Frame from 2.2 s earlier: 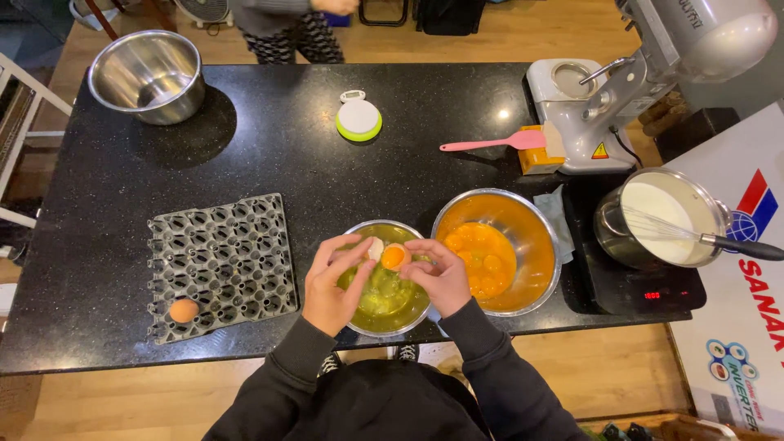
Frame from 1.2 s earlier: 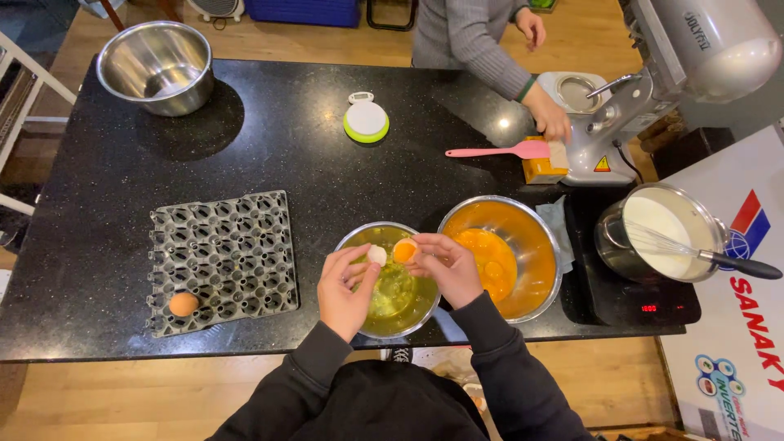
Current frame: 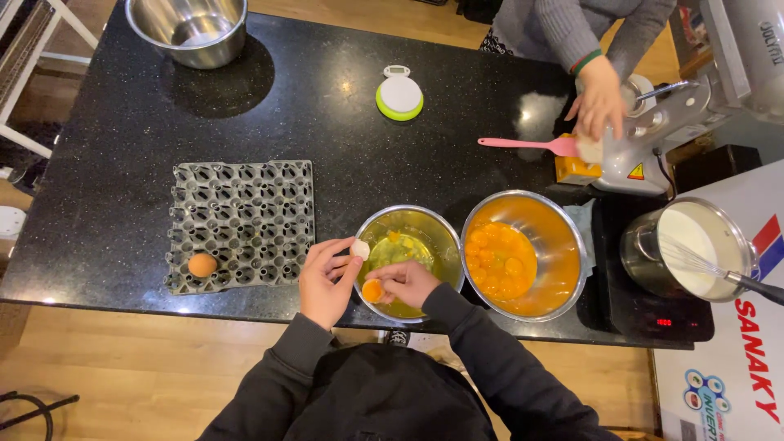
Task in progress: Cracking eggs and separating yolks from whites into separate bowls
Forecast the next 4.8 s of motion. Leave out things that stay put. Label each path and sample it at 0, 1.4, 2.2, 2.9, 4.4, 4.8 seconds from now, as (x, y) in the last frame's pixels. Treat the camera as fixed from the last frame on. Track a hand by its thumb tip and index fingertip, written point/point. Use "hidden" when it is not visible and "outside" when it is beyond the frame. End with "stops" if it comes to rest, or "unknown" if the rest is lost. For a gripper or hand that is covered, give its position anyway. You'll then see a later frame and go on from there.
empty eggshell half: (360, 250) (392, 249) (401, 250) (402, 242) (411, 240) (409, 236)
eggshell half used as yolk cup: (374, 290) (416, 238) (420, 239) (417, 240) (423, 235) (436, 233)
left hand: (357, 260)/(352, 240) (394, 257)/(387, 235) (399, 257)/(394, 236) (407, 257)/(397, 232) (415, 252)/(407, 228) (412, 251)/(403, 226)
right hand: (381, 285)/(369, 276) (426, 238)/(420, 221) (432, 240)/(427, 223) (425, 247)/(427, 227) (434, 236)/(430, 222) (448, 234)/(443, 221)

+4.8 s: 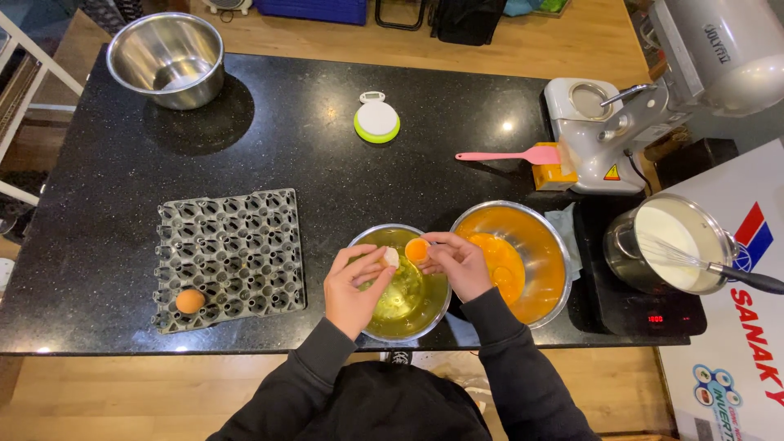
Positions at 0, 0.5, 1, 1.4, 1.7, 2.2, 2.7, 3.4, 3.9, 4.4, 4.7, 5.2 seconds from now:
empty eggshell half: (390, 256) (388, 259) (383, 259) (391, 261) (384, 264) (355, 276) (325, 299) (343, 284) (391, 263) (525, 263) (541, 298) hidden
eggshell half used as yolk cup: (418, 251) (413, 249) (420, 250) (408, 256) (409, 255) (410, 253) (425, 254) (449, 256) (511, 256) (510, 275) (543, 299) hidden
left hand: (394, 270)/(383, 246) (394, 271)/(381, 248) (389, 273)/(375, 249) (397, 277)/(383, 253) (390, 278)/(376, 254) (362, 281)/(355, 279) (329, 309)/(325, 297) (339, 299)/(338, 278) (393, 279)/(384, 256) (524, 273)/(530, 251) (561, 298)/(562, 273) (401, 252)/(397, 238)
right hand: (430, 251)/(424, 238) (424, 249)/(419, 234) (431, 250)/(425, 235) (417, 259)/(412, 242) (420, 256)/(414, 241) (423, 254)/(421, 239) (359, 268)/(359, 251) (459, 262)/(461, 246) (508, 257)/(509, 250) (510, 278)/(511, 263) (548, 301)/(546, 290) outside

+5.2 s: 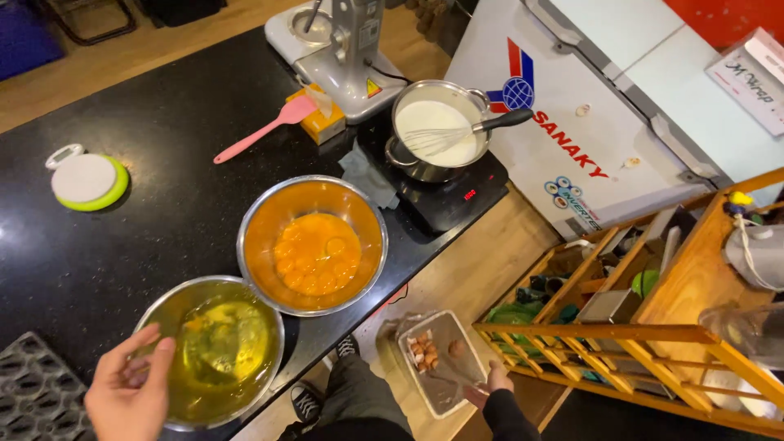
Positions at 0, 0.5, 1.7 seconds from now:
left hand: (164, 341)/(148, 329) (123, 391)/(112, 381) outside
right hand: (488, 359)/(486, 367) (473, 350)/(475, 348) (408, 326)/(407, 319)

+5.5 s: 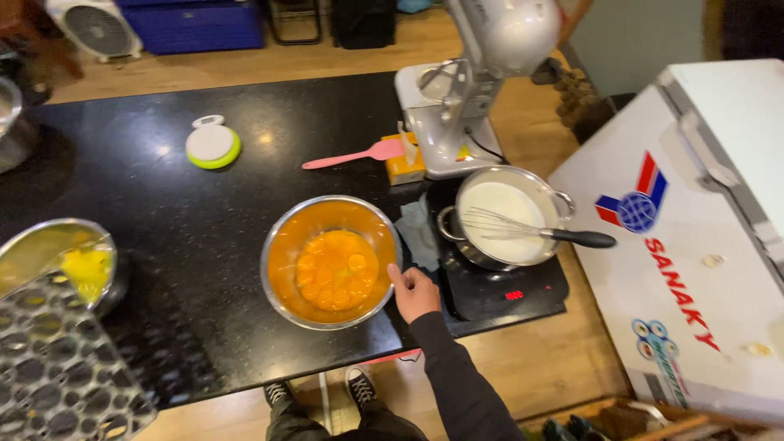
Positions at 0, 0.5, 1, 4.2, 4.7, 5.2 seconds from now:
steel bowl of egg whites: (59, 269) (59, 269) (59, 269) hidden hidden outside
right hand: (392, 269)/(402, 291) (436, 309)/(434, 339) (383, 316)/(383, 344) unknown

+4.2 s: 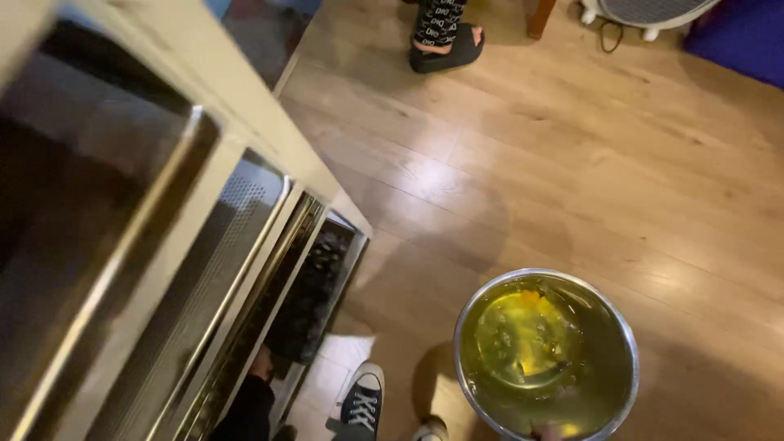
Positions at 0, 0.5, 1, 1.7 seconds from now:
steel bowl of egg whites: hidden hidden (651, 235) outside
grey egg tray: (306, 294) (317, 290) (302, 247) (254, 104)
left hand: (286, 363)/(288, 396) (291, 325)/(297, 358) (434, 399)/(405, 365) (449, 178)/(438, 185)

